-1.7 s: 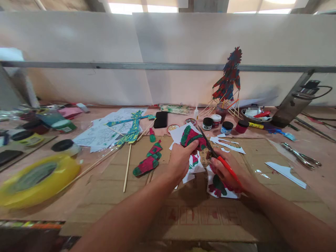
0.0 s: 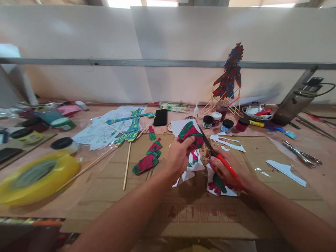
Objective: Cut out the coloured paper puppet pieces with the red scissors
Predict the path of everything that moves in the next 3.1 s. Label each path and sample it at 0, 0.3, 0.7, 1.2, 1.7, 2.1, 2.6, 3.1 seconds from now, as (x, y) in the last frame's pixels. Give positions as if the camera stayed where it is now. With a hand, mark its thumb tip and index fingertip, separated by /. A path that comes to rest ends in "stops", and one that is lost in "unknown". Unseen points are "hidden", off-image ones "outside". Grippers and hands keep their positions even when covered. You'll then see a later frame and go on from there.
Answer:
right hand: (209, 158)/(205, 154) (209, 157)/(204, 156) (209, 158)/(204, 155) (209, 158)/(207, 162) stops

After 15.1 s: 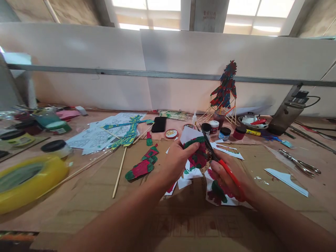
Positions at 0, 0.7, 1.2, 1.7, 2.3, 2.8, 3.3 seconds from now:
magenta and green paper puppet piece: (195, 149) (195, 148) (193, 147) (188, 139) (187, 133) (185, 133) (193, 125)
left hand: (203, 143)/(199, 140) (203, 142)/(198, 139) (204, 140)/(194, 140) (198, 137)/(191, 138) (194, 137)/(188, 140) (194, 135)/(188, 139) (202, 128)/(199, 131)

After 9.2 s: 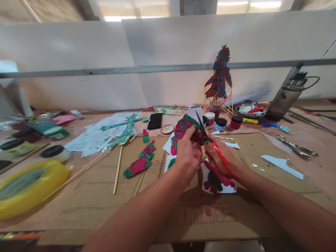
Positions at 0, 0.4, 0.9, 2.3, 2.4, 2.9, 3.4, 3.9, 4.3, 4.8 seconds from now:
left hand: (194, 127)/(194, 130) (194, 127)/(194, 131) (195, 126)/(194, 130) (196, 125)/(195, 129) (196, 125)/(194, 129) (196, 126)/(194, 129) (196, 123)/(193, 128) (199, 123)/(196, 128) stops
right hand: (201, 142)/(199, 147) (200, 143)/(199, 146) (203, 142)/(199, 145) (205, 144)/(197, 143) (205, 145)/(198, 145) (204, 145)/(202, 149) (203, 146)/(203, 150) (203, 147)/(208, 152) (204, 147)/(203, 149) (203, 146)/(208, 153)

